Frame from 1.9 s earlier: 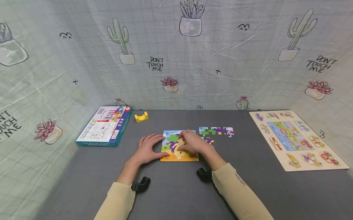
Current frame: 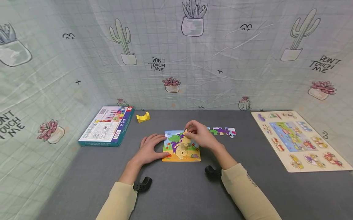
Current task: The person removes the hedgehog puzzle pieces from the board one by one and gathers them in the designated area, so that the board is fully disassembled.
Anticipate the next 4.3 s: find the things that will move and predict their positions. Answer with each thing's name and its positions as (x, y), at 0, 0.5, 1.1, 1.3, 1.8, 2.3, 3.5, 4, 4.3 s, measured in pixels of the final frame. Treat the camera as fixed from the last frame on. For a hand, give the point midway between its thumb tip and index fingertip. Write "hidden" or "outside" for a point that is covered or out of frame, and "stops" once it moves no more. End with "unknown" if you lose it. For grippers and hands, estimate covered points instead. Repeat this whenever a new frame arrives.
tan hedgehog torso puzzle piece: (186, 141) (205, 140) (219, 143) stops
right hand: (184, 132) (204, 131) (219, 134) (221, 135) (222, 136) (221, 143) (219, 144) (212, 141) (199, 141)

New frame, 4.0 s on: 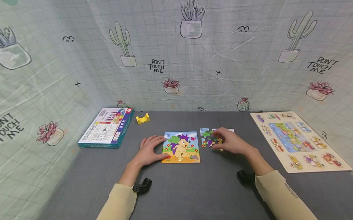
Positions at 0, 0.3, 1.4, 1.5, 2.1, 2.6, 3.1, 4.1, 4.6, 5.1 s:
green puzzle piece with hedgehog snout and flower: (192, 146) (192, 146) (192, 146) (192, 146) (192, 145) (192, 145) (191, 145) (194, 144) (211, 142) (225, 144)
right hand: (211, 141) (198, 142) (187, 147) (187, 147) (187, 144) (187, 144) (188, 143) (195, 140) (212, 138) (223, 140)

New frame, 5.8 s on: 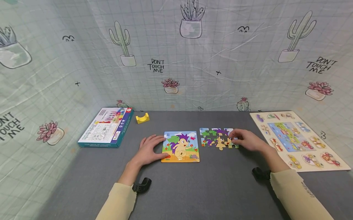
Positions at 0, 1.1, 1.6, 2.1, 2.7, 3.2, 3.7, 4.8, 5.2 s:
right hand: (230, 140) (232, 142) (233, 142) (230, 139) (206, 135) (188, 135) (174, 143) (168, 153) (168, 153)

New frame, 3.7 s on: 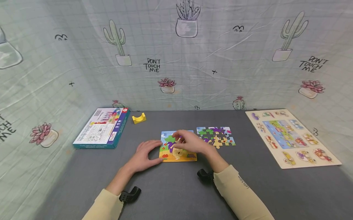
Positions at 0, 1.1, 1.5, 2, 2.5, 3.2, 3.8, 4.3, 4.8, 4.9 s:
orange corner puzzle piece with red apples: (165, 156) (165, 155) (165, 154) (165, 155) (164, 154) (167, 152) (187, 145) (203, 150) (206, 153) (206, 153)
right hand: (172, 143) (165, 153) (165, 153) (165, 153) (165, 151) (166, 145) (186, 139) (201, 143) (205, 146) (205, 146)

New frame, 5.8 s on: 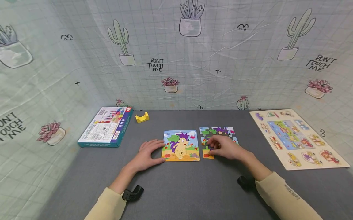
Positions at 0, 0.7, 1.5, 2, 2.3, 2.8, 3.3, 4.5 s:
right hand: (207, 150) (207, 153) (202, 149) (186, 149) (182, 151) (181, 154) (181, 154) (182, 149)

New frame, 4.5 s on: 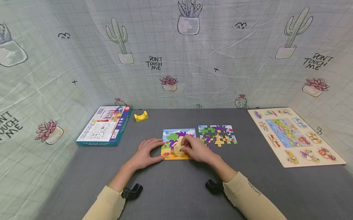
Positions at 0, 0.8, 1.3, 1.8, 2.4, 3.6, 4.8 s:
orange puzzle piece with hedgehog feet: (179, 152) (185, 149) (202, 145) (216, 147) (220, 152) stops
right hand: (181, 148) (187, 144) (205, 140) (218, 143) (222, 147) stops

